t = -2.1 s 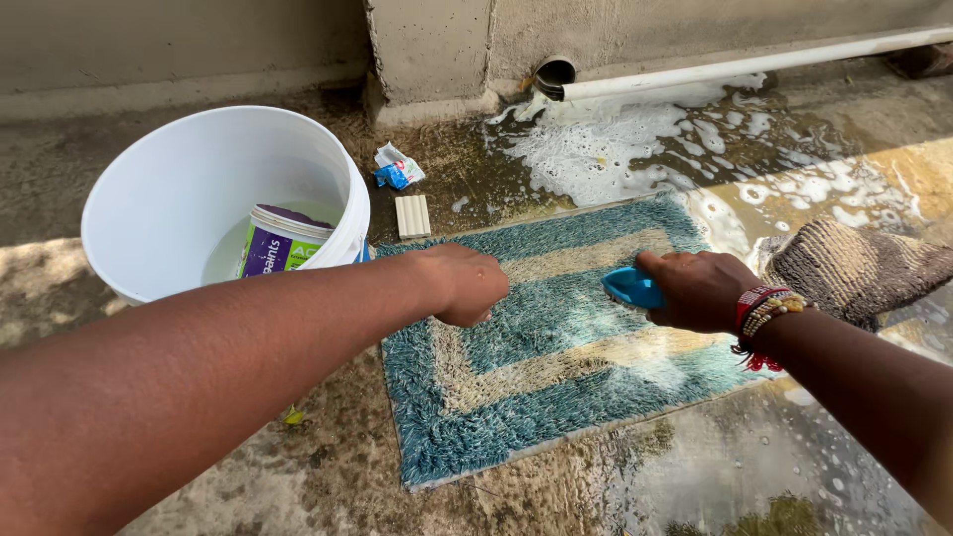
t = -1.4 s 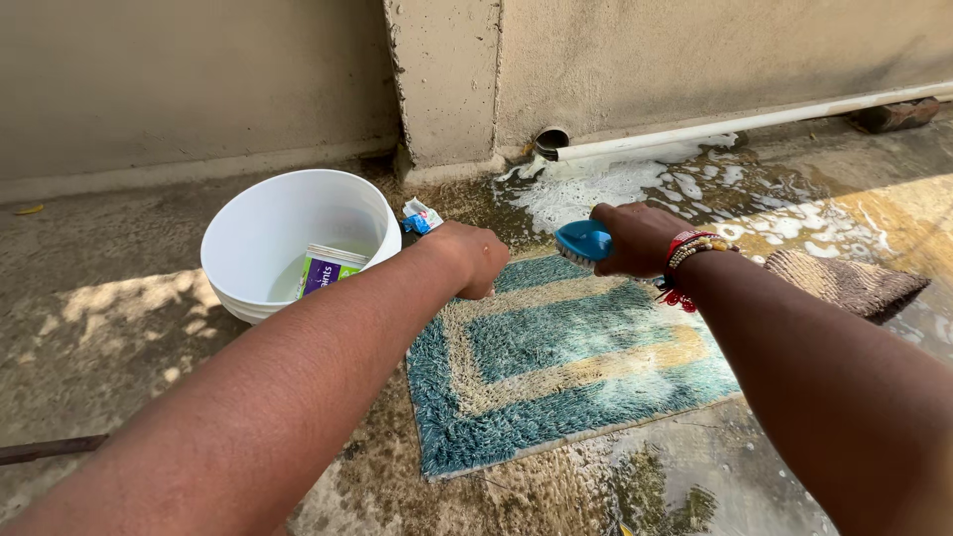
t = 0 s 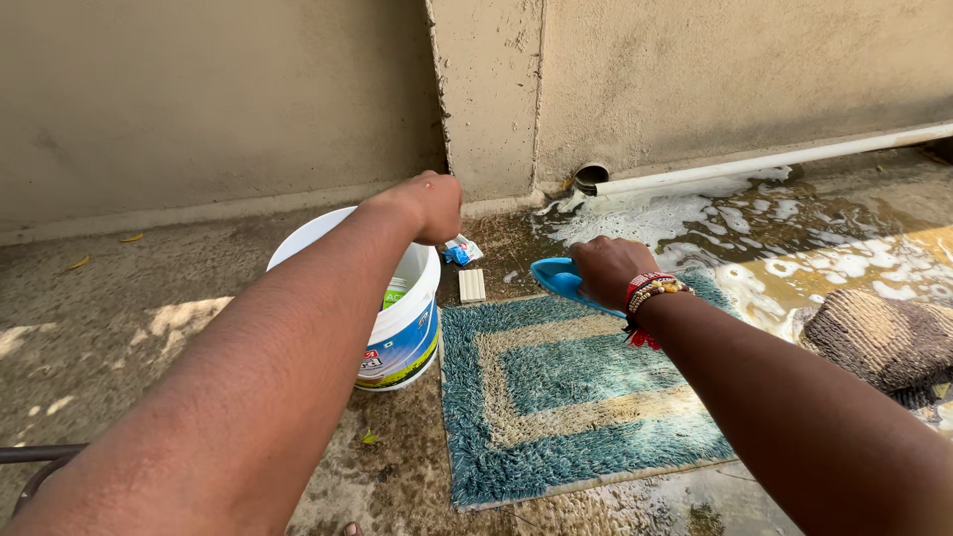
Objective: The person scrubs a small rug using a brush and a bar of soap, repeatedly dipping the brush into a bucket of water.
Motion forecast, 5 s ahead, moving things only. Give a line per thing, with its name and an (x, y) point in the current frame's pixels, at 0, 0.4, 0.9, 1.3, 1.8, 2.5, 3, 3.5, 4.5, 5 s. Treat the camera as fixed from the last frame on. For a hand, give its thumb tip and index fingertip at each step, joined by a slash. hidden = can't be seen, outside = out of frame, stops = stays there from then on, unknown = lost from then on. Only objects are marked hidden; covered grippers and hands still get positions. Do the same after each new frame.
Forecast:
blue scrub brush: (573, 284) (469, 224) (428, 244) (438, 253) (450, 262) (473, 337) stops
small green and purple paint tub: (390, 295) (390, 295) (368, 296) (368, 300) (358, 304) (361, 216) (418, 237) (428, 255) (418, 271) (438, 276)
left hand: (437, 221)/(446, 222) (376, 257)/(376, 246) (391, 304)/(374, 271) (377, 323)/(376, 276) (365, 315)/(374, 301) (377, 212)/(370, 205) (490, 212)/(444, 185) (497, 247)/(465, 216) (489, 268)/(451, 239) (505, 276)/(478, 242)
right hand: (582, 286)/(585, 266) (549, 259)/(541, 250) (522, 298)/(518, 290) (527, 319)/(519, 306) (528, 324)/(519, 313) (532, 345)/(522, 324) (492, 235)/(486, 238) (508, 246)/(514, 228) (506, 285)/(500, 275) (527, 267)/(523, 260)

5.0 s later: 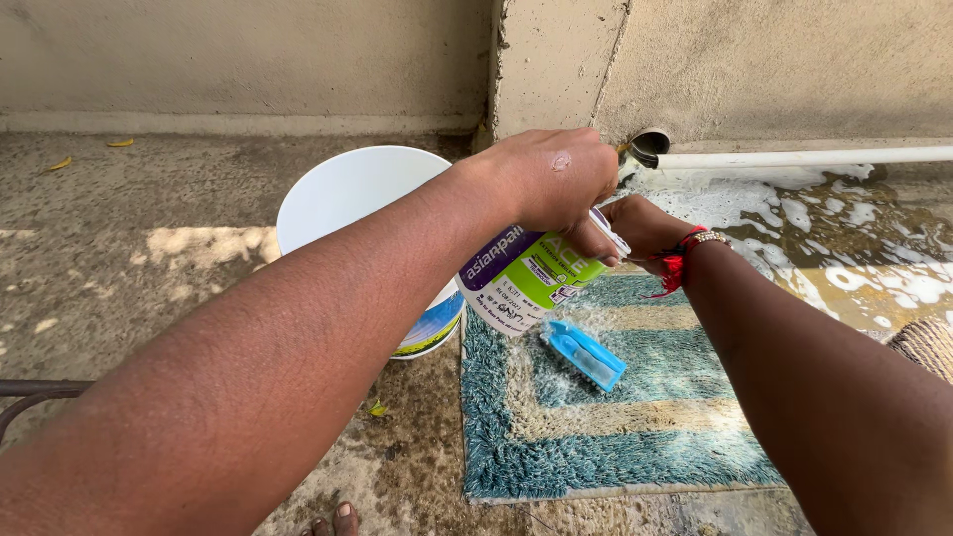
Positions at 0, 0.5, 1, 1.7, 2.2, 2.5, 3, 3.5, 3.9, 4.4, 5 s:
small green and purple paint tub: (538, 268) (556, 284) (561, 300) (562, 319) (578, 330) (583, 317) (584, 337) (561, 331) (531, 312) (520, 320) (533, 324)
left hand: (607, 271)/(570, 220) (621, 288)/(597, 242) (644, 296)/(604, 237) (649, 319)/(605, 265) (668, 338)/(622, 279) (665, 331)/(625, 268) (680, 349)/(636, 292) (651, 340)/(617, 287) (625, 307)/(584, 262) (611, 316)/(567, 269) (619, 339)/(575, 282)
right hand: (591, 247)/(585, 237) (616, 214)/(613, 224) (596, 264)/(596, 262) (598, 281)/(586, 280) (626, 294)/(612, 291) (639, 299)/(624, 290) (638, 276)/(625, 276) (633, 303)/(617, 294) (598, 271)/(572, 262) (589, 284)/(575, 283) (588, 293)/(577, 294)

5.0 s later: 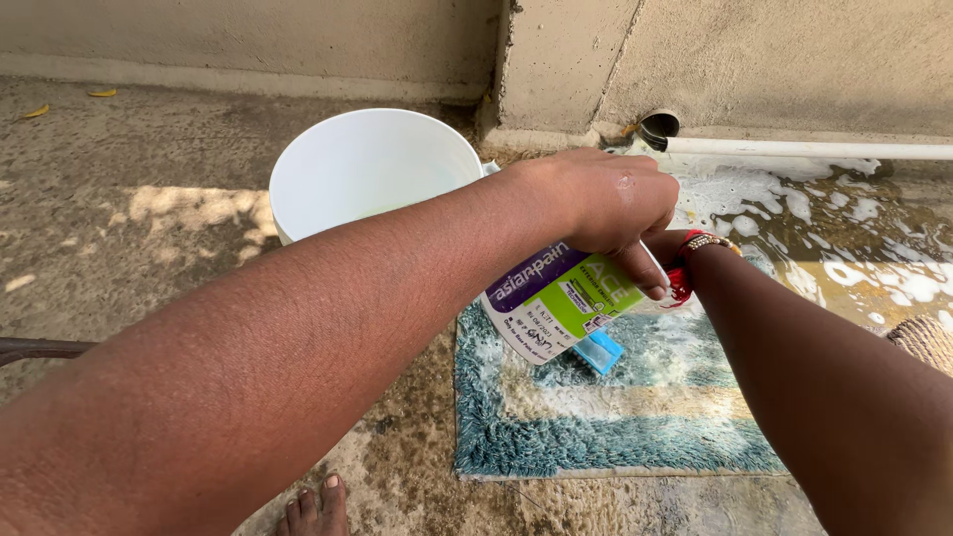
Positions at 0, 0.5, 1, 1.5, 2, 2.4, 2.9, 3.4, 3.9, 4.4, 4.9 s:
blue scrub brush: (596, 348) (596, 348) (596, 348) (596, 348) (571, 229) (570, 242) (546, 295) (549, 305) (557, 305) (623, 310) (791, 380)
small green and purple paint tub: (569, 290) (607, 270) (432, 95) (377, 200) (401, 218) (410, 213) stops
left hand: (658, 312)/(612, 251) (696, 262)/(639, 220) (498, 59)/(440, 28) (420, 176)/(385, 159) (422, 222)/(407, 206) (462, 113)/(447, 121) (510, 383)/(492, 334) (518, 418)/(488, 355) (507, 413)/(476, 356) (500, 414)/(469, 357) (484, 414)/(465, 362)
right hand: (606, 268)/(594, 269) (659, 211)/(648, 210) (676, 250)/(674, 243) (610, 276)/(615, 259) (559, 342)/(569, 275) (574, 340)/(580, 279) (533, 378)/(536, 321) (538, 389)/(543, 331) (552, 383)/(565, 330) (624, 369)/(663, 333) (777, 407)/(842, 416)

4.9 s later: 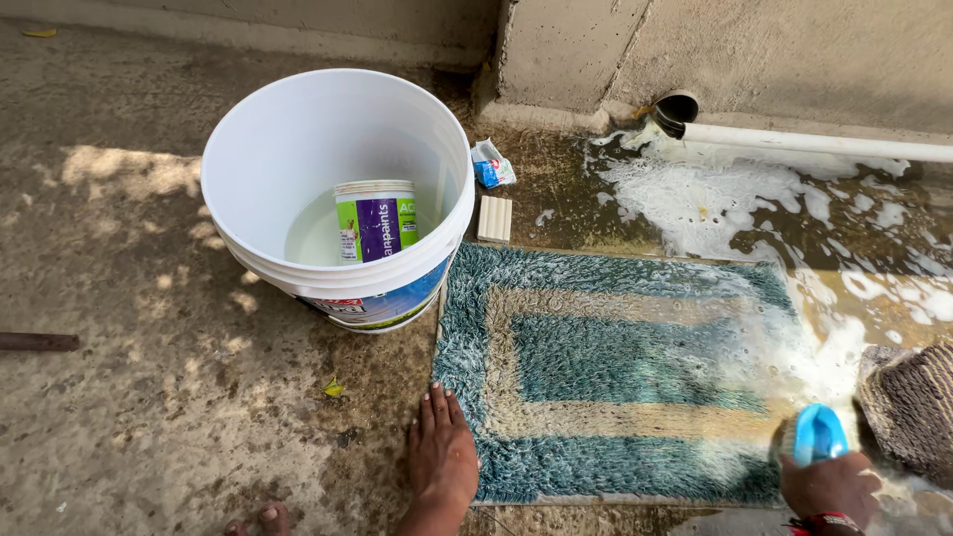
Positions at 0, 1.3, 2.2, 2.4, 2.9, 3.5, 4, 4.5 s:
blue scrub brush: (817, 442) (611, 298) (637, 337) (705, 318) (726, 334) (770, 360) (803, 401) (821, 399)
left hand: (464, 453)/(445, 391) (483, 466)/(474, 361) (477, 447)/(462, 372) (493, 425)/(447, 364) (480, 409)/(444, 401) (483, 400)/(424, 387) (472, 374)/(454, 367) (494, 322)/(493, 299)
right hand: (781, 447)/(851, 462) (588, 318)/(629, 285) (596, 367)/(597, 314) (657, 341)/(701, 296) (672, 358)/(706, 309) (695, 385)/(733, 362) (720, 429)/(766, 390) (740, 429)/(785, 392)

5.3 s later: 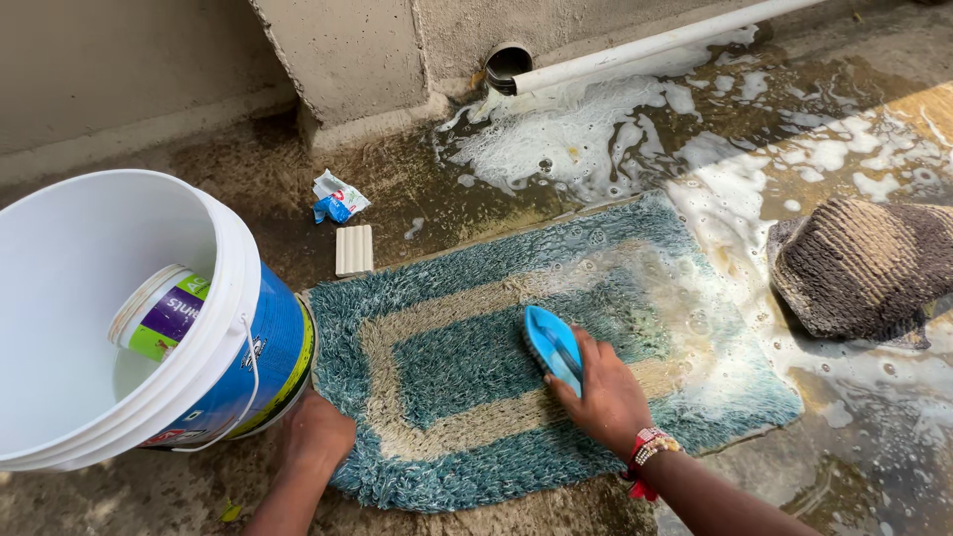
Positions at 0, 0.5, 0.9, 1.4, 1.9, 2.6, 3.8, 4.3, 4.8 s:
blue scrub brush: (555, 351) (518, 394) (518, 394) (518, 394) (518, 394) (518, 394) (441, 298) (425, 321) (392, 412)
teal and beige rug: (539, 347) (561, 335) (563, 340) (489, 351) (533, 291) (540, 314) (507, 299) (513, 305) (500, 305)
left hand: (334, 425)/(312, 407) (390, 361)/(392, 363) (385, 379)/(383, 372) (375, 433)/(358, 421) (486, 468)/(458, 476) (425, 428)/(386, 416) (351, 357)/(344, 360) (350, 422)/(333, 395) (388, 412)/(378, 370)
right hand: (553, 380)/(578, 327) (590, 391)/(640, 379) (685, 400)/(729, 410) (595, 224)/(592, 223) (617, 106)/(618, 85) (550, 317)/(536, 279) (523, 288)/(514, 303) (478, 365)/(448, 301) (441, 449)/(407, 389)

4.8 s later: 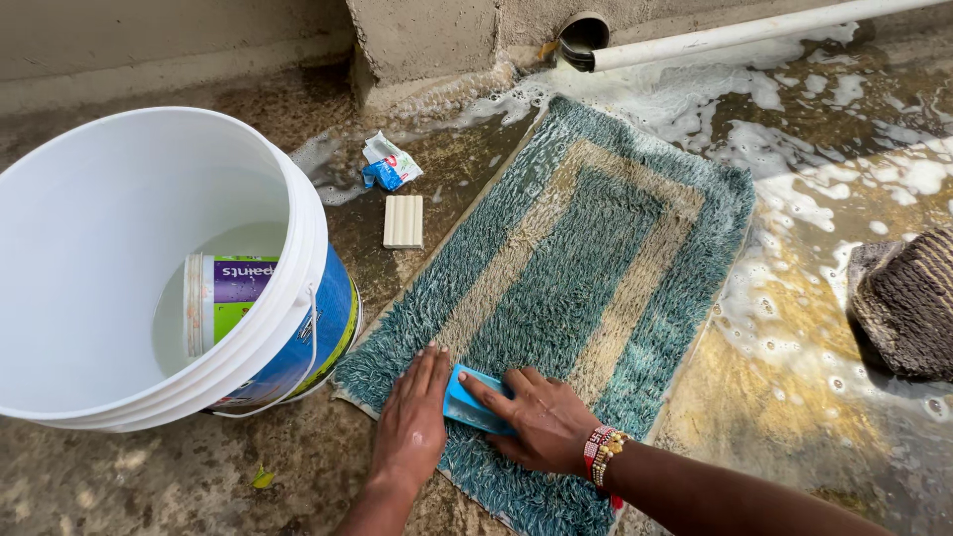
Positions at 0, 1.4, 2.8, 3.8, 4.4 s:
blue scrub brush: (488, 404) (516, 446) (631, 317) (623, 293) (548, 308)
left hand: (437, 393)/(430, 347) (499, 447)/(424, 360) (501, 441)/(433, 363) (499, 444)/(440, 378) (492, 436)/(459, 422)
right hand: (491, 441)/(463, 372) (537, 470)/(551, 426) (629, 339)/(660, 312) (617, 310)/(646, 267) (545, 322)/(578, 261)

